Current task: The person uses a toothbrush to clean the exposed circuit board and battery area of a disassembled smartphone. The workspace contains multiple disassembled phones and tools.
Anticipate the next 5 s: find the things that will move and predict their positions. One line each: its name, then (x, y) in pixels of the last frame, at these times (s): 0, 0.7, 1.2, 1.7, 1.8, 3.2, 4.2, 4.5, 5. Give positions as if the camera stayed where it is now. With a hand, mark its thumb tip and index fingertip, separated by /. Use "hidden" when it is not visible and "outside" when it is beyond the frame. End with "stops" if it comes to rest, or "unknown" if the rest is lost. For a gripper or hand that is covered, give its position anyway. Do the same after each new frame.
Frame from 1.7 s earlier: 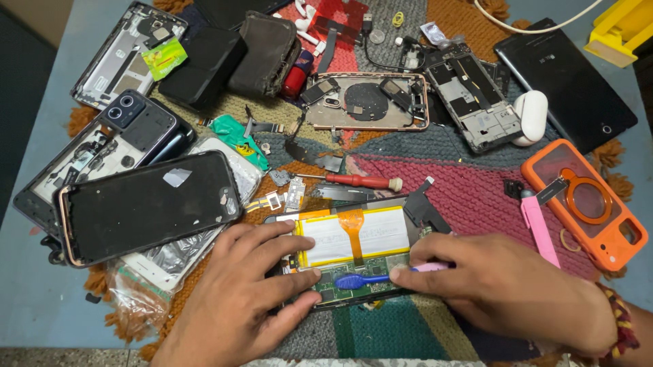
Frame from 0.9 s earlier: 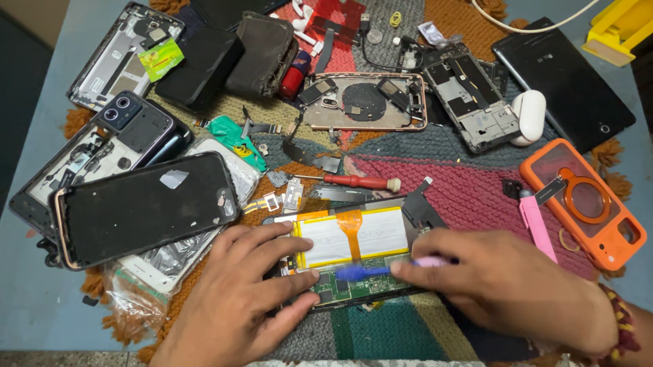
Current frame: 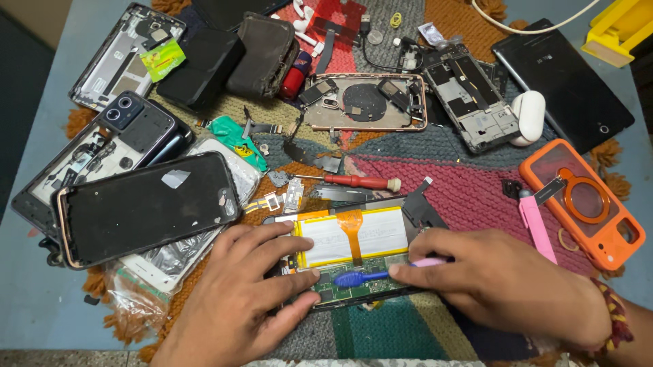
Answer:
blue and pink toothbrush: (385, 274) (385, 262) (389, 262) (385, 270) (388, 254) (397, 269) (399, 274) (393, 276) (393, 268)
right hand: (432, 289)/(393, 276) (435, 283)/(395, 265) (439, 282)/(396, 263) (434, 282)/(390, 268) (445, 277)/(399, 257) (456, 282)/(410, 272) (458, 291)/(409, 275) (450, 292)/(408, 279) (447, 287)/(406, 269)

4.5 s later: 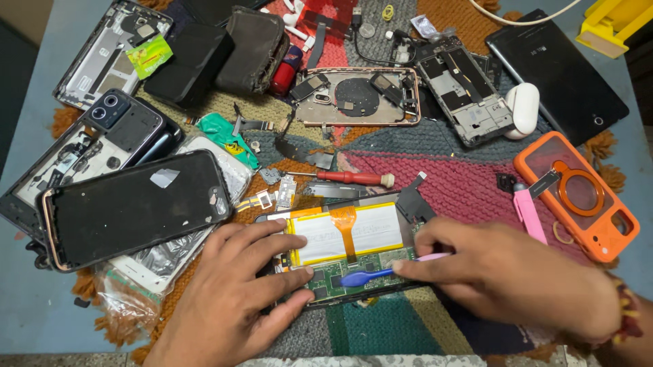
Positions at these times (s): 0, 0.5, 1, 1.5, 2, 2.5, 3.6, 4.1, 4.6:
blue and pink toothbrush: (389, 272) (389, 264) (401, 267) (412, 261) (417, 265) (412, 264) (416, 259) (411, 261) (408, 262)
right hand: (446, 287)/(404, 275) (443, 283)/(402, 265) (463, 283)/(417, 268) (477, 280)/(423, 259) (467, 281)/(415, 266) (467, 281)/(420, 266) (477, 271)/(430, 260) (470, 273)/(420, 262) (466, 272)/(418, 262)

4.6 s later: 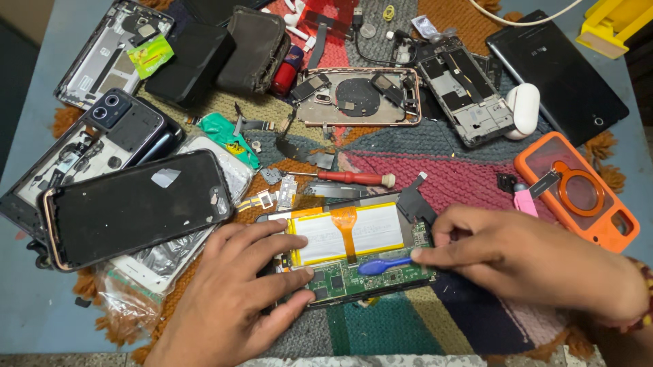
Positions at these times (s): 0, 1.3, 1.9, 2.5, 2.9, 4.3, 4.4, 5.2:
blue and pink toothbrush: (407, 261) (433, 253) (408, 268) (408, 270) (406, 270) (403, 270) (423, 268) (421, 267)
right hand: (466, 272)/(418, 262) (475, 263)/(425, 255) (470, 278)/(421, 267) (473, 286)/(424, 273) (468, 286)/(419, 272) (469, 283)/(425, 274) (482, 280)/(431, 270) (483, 280)/(432, 269)

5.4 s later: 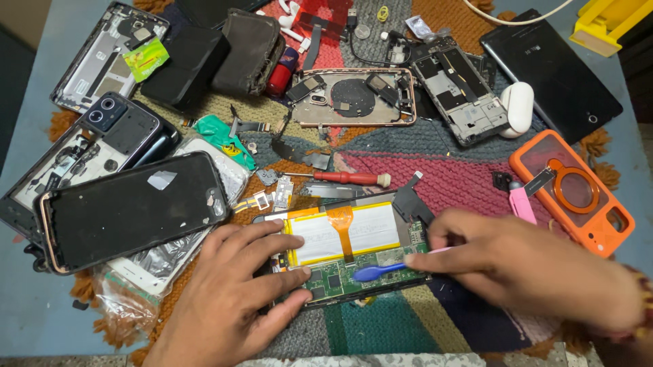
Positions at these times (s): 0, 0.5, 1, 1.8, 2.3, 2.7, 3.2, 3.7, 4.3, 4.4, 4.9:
blue and pink toothbrush: (401, 266) (396, 262) (390, 268) (402, 265) (404, 265) (420, 261) (411, 261) (396, 262) (393, 263) (408, 261) (404, 269)
right hand: (461, 276)/(414, 268) (460, 273)/(410, 263) (450, 282)/(401, 269) (458, 278)/(410, 265) (464, 277)/(418, 265) (475, 277)/(429, 264) (468, 279)/(418, 264) (457, 279)/(408, 264) (456, 277)/(407, 262) (460, 280)/(413, 264) (457, 285)/(408, 269)

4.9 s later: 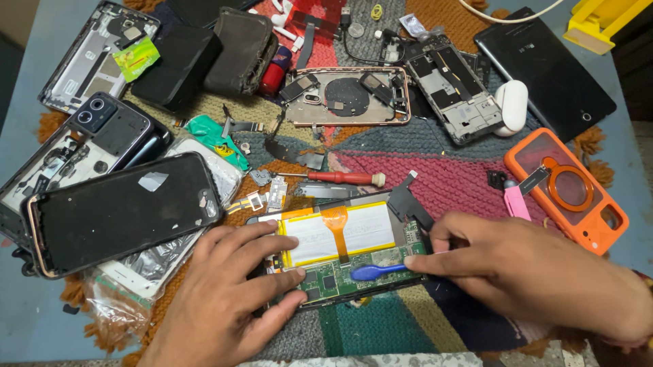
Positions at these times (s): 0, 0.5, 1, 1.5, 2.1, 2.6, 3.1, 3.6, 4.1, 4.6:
blue and pink toothbrush: (400, 268) (401, 272) (403, 271) (399, 269) (379, 273) (383, 274) (385, 275) (381, 279) (400, 266) (394, 271)
right hand: (452, 283)/(403, 268) (456, 288)/(407, 275) (452, 287)/(408, 276) (456, 285)/(407, 272) (431, 285)/(384, 271) (439, 287)/(392, 274) (439, 289)/(391, 276) (432, 291)/(387, 279) (456, 283)/(406, 267) (450, 287)/(401, 274)

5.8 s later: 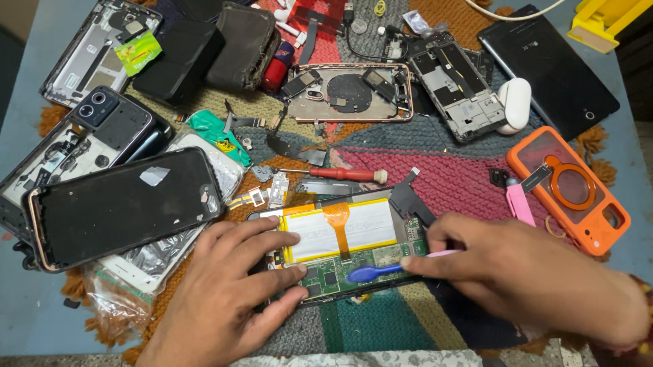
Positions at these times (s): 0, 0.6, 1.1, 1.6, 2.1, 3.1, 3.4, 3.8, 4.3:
blue and pink toothbrush: (397, 268) (388, 265) (390, 265) (404, 265) (412, 263) (411, 249) (416, 248) (421, 262) (406, 250)
right hand: (454, 283)/(402, 268) (450, 278)/(400, 266) (456, 277)/(406, 266) (460, 278)/(408, 264) (465, 278)/(419, 265) (464, 263)/(419, 255) (464, 263)/(422, 252) (473, 264)/(430, 259) (455, 261)/(414, 249)

